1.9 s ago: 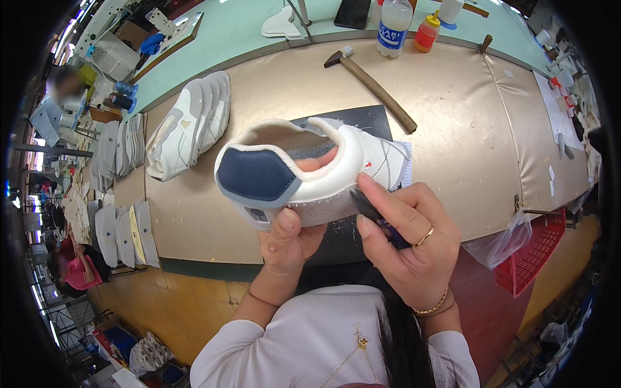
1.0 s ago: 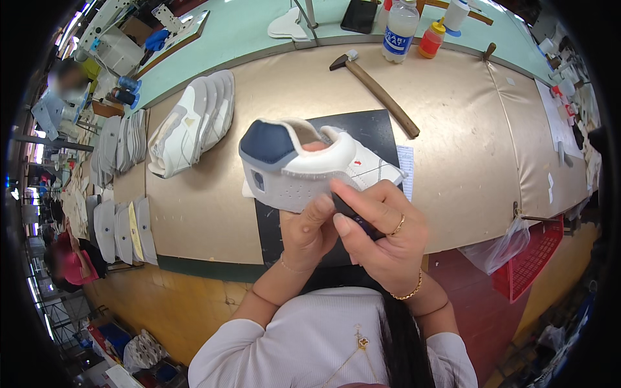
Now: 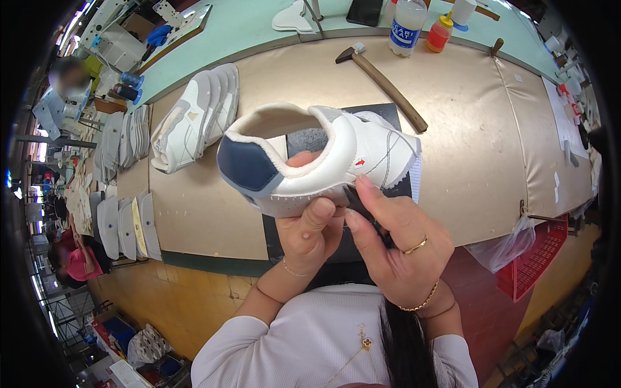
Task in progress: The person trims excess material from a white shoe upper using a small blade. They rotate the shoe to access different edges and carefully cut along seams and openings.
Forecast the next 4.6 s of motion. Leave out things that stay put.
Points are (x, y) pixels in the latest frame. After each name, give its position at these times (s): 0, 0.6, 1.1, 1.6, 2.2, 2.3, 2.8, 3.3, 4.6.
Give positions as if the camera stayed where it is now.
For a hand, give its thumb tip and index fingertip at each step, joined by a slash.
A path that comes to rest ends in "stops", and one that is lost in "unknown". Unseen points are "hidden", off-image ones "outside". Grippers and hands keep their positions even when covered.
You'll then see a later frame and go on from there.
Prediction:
white shoe upper with navy heel: (320, 167) (318, 168) (323, 166) (321, 168) (321, 169) (320, 169) (315, 178) (308, 169) (302, 173)
left hand: (321, 214)/(290, 149) (328, 229)/(298, 161) (319, 225)/(292, 148) (324, 232)/(294, 156) (327, 228)/(297, 160) (329, 226)/(296, 161) (331, 214)/(284, 165) (310, 215)/(271, 159) (306, 218)/(257, 159)
right hand: (351, 216)/(360, 173) (355, 212)/(361, 177) (356, 214)/(364, 176) (354, 218)/(364, 177) (355, 217)/(363, 178) (356, 216)/(362, 178) (353, 201)/(364, 162) (353, 211)/(361, 173) (352, 218)/(362, 176)

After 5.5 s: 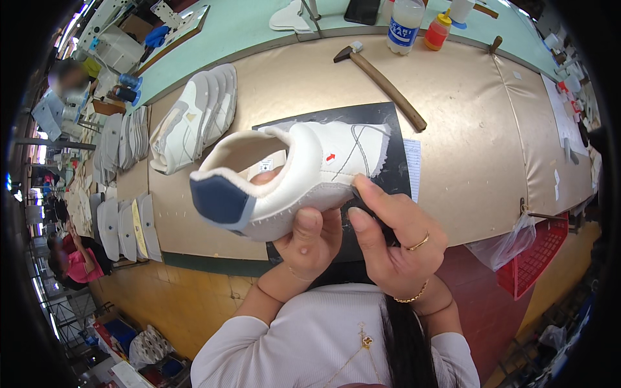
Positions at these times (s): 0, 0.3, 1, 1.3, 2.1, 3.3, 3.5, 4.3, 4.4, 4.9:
white shoe upper with navy heel: (296, 179) (297, 177) (296, 176) (303, 191) (291, 179) (287, 179) (287, 178) (289, 188) (289, 191) (280, 185)
left hand: (308, 219)/(256, 167) (296, 214)/(255, 158) (305, 220)/(251, 164) (324, 219)/(264, 174) (295, 212)/(251, 150) (290, 234)/(250, 152) (294, 219)/(242, 148) (309, 227)/(241, 176) (299, 236)/(236, 175) (287, 210)/(235, 161)

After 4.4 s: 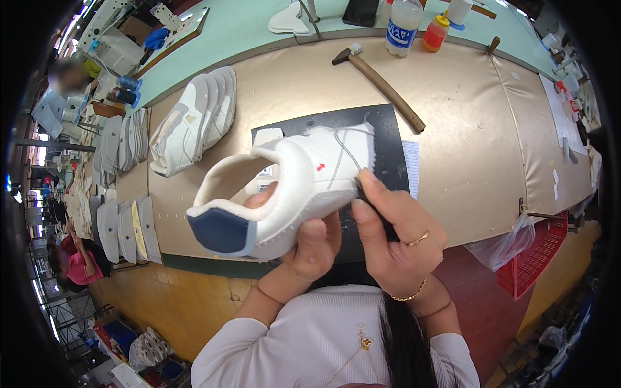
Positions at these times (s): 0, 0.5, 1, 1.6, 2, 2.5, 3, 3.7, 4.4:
white shoe upper with navy heel: (289, 192) (281, 186) (282, 186) (305, 173) (307, 174) (369, 157) (328, 181) (292, 169) (287, 166)
thread snips with purple handle: (376, 210) (368, 212) (371, 208) (394, 196) (414, 191) (406, 110) (381, 135) (361, 191) (363, 196)
left hand: (299, 237)/(237, 176) (287, 211)/(236, 163) (291, 223)/(245, 158) (266, 206)/(286, 132) (289, 196)/(315, 134) (271, 247)/(322, 216) (311, 209)/(330, 160) (318, 204)/(301, 139) (330, 212)/(311, 157)
right hand: (352, 205)/(362, 169) (353, 212)/(358, 171) (355, 209)/(359, 173) (362, 200)/(382, 160) (375, 180)/(386, 148) (380, 135)/(370, 123) (350, 155)/(346, 133) (343, 200)/(342, 153) (346, 202)/(347, 157)

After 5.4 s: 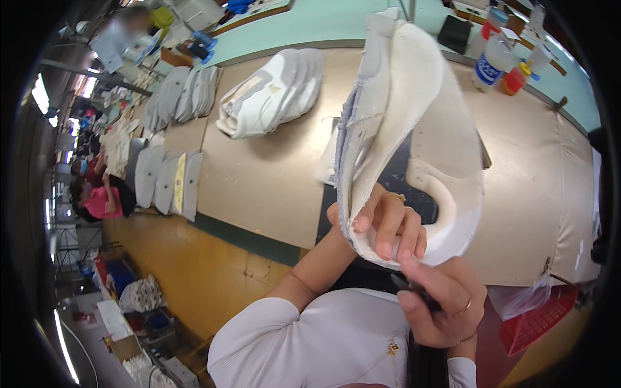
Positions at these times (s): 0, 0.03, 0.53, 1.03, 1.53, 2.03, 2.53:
white shoe upper with navy heel: (403, 145) (395, 147) (383, 150) (359, 156) (375, 172) (389, 176) (385, 169)
thread snips with purple handle: (415, 290) (403, 294) (422, 258) (432, 216) (451, 213) (443, 215) (440, 217)
left hand: (343, 236)/(349, 226) (335, 231)/(342, 227) (357, 241)/(365, 158) (401, 244)/(398, 153) (406, 226)/(375, 146) (378, 214)/(391, 145) (393, 216)/(395, 153)
right hand: (400, 284)/(404, 253) (391, 292)/(391, 265) (399, 258)/(399, 227) (414, 219)/(429, 178) (431, 215)/(447, 175) (426, 219)/(438, 179) (421, 226)/(439, 177)

